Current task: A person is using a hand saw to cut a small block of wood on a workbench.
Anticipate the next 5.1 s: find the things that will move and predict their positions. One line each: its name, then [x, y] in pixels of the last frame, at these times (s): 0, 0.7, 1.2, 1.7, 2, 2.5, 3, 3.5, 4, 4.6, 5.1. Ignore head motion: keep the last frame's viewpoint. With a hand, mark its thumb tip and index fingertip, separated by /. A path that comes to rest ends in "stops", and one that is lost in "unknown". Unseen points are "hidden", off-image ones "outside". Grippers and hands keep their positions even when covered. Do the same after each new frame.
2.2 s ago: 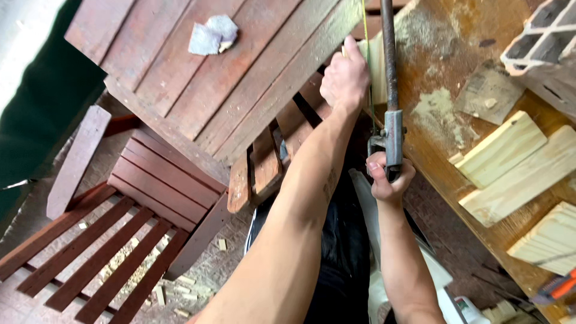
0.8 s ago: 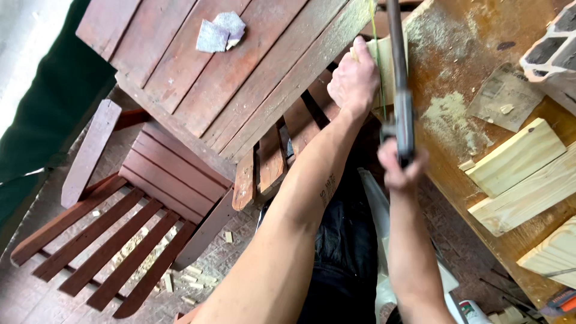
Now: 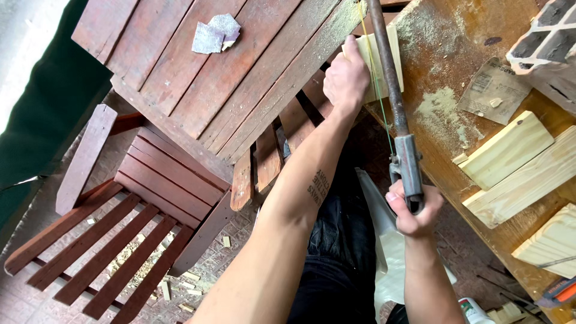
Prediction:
metal hacksaw with yellow-green blade: [394, 92] [399, 69] [404, 79] [399, 63] outside [402, 46] [415, 61] [406, 62] [395, 42] [406, 42] [397, 7]
left hand: [347, 37]/[361, 70] [354, 39]/[362, 70] [353, 38]/[364, 71] [354, 34]/[365, 67] [357, 34]/[362, 64] [351, 38]/[361, 66] [353, 37]/[363, 65] [358, 43]/[359, 72] [360, 39]/[359, 67] [365, 35]/[362, 66] [365, 37]/[359, 65]
right hand: [391, 195]/[395, 203] [396, 168]/[396, 176] [402, 190]/[403, 191] [396, 176]/[396, 186] [374, 83]/[378, 105] [408, 159]/[411, 170] [427, 170]/[434, 191] [418, 179]/[428, 195] [409, 151]/[418, 172] [409, 158]/[411, 174] [394, 90]/[391, 121]

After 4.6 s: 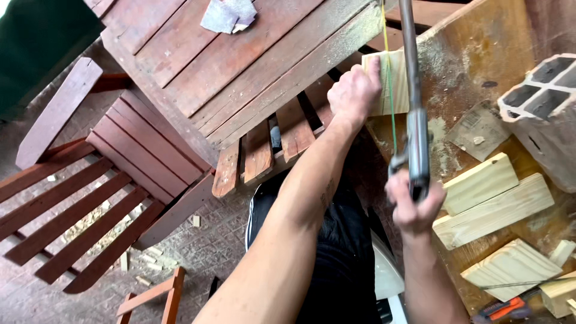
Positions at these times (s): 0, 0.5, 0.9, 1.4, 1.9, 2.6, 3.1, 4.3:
metal hacksaw with yellow-green blade: [413, 74] [412, 40] [413, 70] [412, 74] [411, 76] [395, 75] [395, 90] [400, 52]
right hand: [395, 182]/[394, 197] [394, 117]/[385, 144] [379, 167]/[372, 195] [388, 175]/[385, 178] [377, 177]/[381, 189] [369, 173]/[379, 180] [366, 187]/[373, 200] [367, 143]/[368, 148]

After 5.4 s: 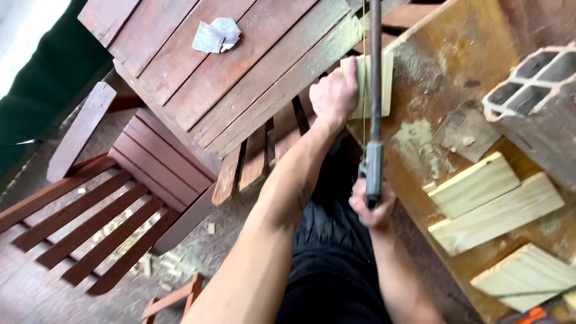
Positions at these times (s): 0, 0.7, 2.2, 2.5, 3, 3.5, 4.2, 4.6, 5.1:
metal hacksaw with yellow-green blade: [375, 97] [379, 52] [383, 100] [375, 108] [386, 35] [383, 57] [390, 71] [383, 28] [381, 16]
small square pine block: [366, 86] [366, 86] [370, 85] [368, 82] [366, 77] [369, 83] [371, 80] [372, 80] [370, 74]
left hand: [352, 59]/[349, 91] [357, 58]/[345, 83] [355, 63]/[353, 81] [356, 56]/[350, 90] [356, 54]/[351, 91] [358, 56]/[351, 88] [361, 54]/[358, 87] [359, 53]/[356, 91] [361, 56]/[355, 93]
right hand: [354, 196]/[358, 195] [351, 139]/[361, 157] [383, 191]/[368, 194] [344, 213]/[349, 215] [358, 121]/[362, 128] [363, 134]/[357, 137] [376, 154]/[375, 175] [366, 116]/[371, 129] [365, 98]/[363, 106]

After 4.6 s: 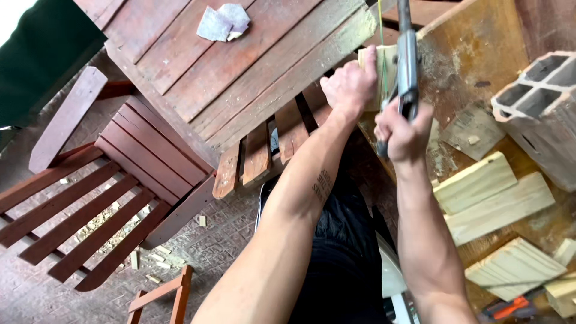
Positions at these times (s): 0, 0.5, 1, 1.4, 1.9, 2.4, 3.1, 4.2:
metal hacksaw with yellow-green blade: [405, 22] [401, 10] [417, 66] [408, 26] [394, 13] [414, 37] outside [396, 8]
small square pine block: [383, 76] [380, 69] [386, 74] [381, 71] [375, 60] [384, 62] [390, 57] [395, 67]
left hand: [372, 48]/[365, 86] [373, 51]/[363, 88] [375, 44]/[368, 81] [371, 45]/[366, 84] [350, 44]/[361, 72] [358, 38]/[364, 71] [377, 39]/[365, 69] [388, 92]/[375, 64]
right hand: [381, 112]/[386, 126] [378, 94]/[377, 102] [391, 173]/[400, 184] [387, 97]/[393, 106] [374, 107]/[379, 119] [400, 151]/[411, 160] [386, 69]/[391, 84] [406, 83]/[401, 76]

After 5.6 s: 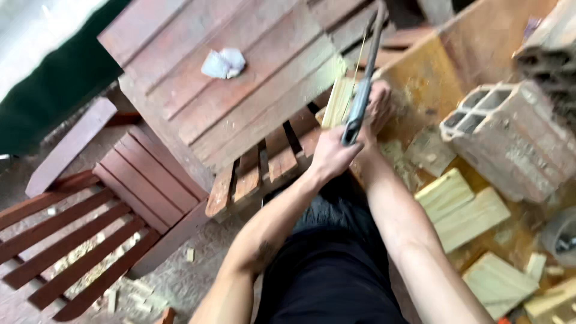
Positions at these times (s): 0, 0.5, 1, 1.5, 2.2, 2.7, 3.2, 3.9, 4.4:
metal hacksaw with yellow-green blade: [369, 67] [366, 49] [361, 56] [361, 63] [355, 67] [377, 68] [389, 65] [378, 99] [390, 85]
small square pine block: [344, 103] [340, 103] [340, 103] [338, 106] [334, 109] [346, 104] [355, 99] stops
left hand: [361, 144]/[352, 147] [366, 127]/[357, 131] [359, 131]/[353, 133] [359, 144]/[353, 145] [349, 147]/[343, 149] [360, 150]/[354, 146] [362, 145]/[354, 144] [353, 188]/[346, 186] [382, 163]/[372, 165]
right hand: [362, 92]/[379, 86] [355, 93]/[368, 84] [361, 91]/[363, 90] [357, 92]/[362, 92] [341, 92]/[357, 90] [364, 98]/[374, 86] [375, 122]/[376, 93] [365, 126]/[375, 91] [349, 135]/[371, 96]

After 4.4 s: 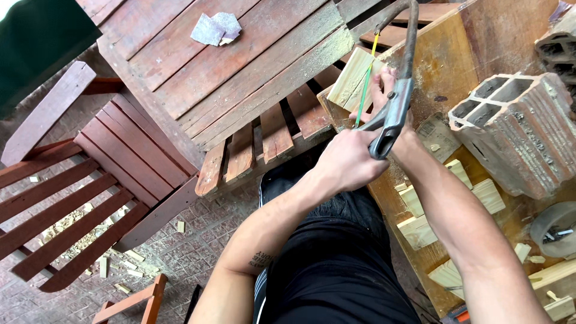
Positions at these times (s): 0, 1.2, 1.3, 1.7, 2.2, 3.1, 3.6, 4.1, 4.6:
metal hacksaw with yellow-green blade: [403, 70] [396, 63] [382, 78] [396, 51] [368, 89] [374, 96] [377, 99] [378, 97] [398, 99]
small square pine block: [357, 82] [360, 83] [359, 83] [357, 84] [358, 83] [363, 84] [362, 90] [362, 90] [359, 96]
left hand: [385, 157]/[373, 158] [362, 150]/[357, 145] [339, 175]/[332, 170] [366, 128]/[360, 125] [333, 183]/[320, 182] [323, 177]/[312, 173] [381, 199]/[365, 188] [342, 157]/[344, 150] [352, 98]/[339, 78]
right hand: [349, 120]/[376, 78] [374, 106]/[387, 69] [370, 118]/[382, 79] [363, 119]/[385, 83] [358, 115]/[377, 84] [382, 99]/[386, 75] [391, 142]/[386, 137] [359, 182]/[364, 175] [396, 171]/[388, 180]

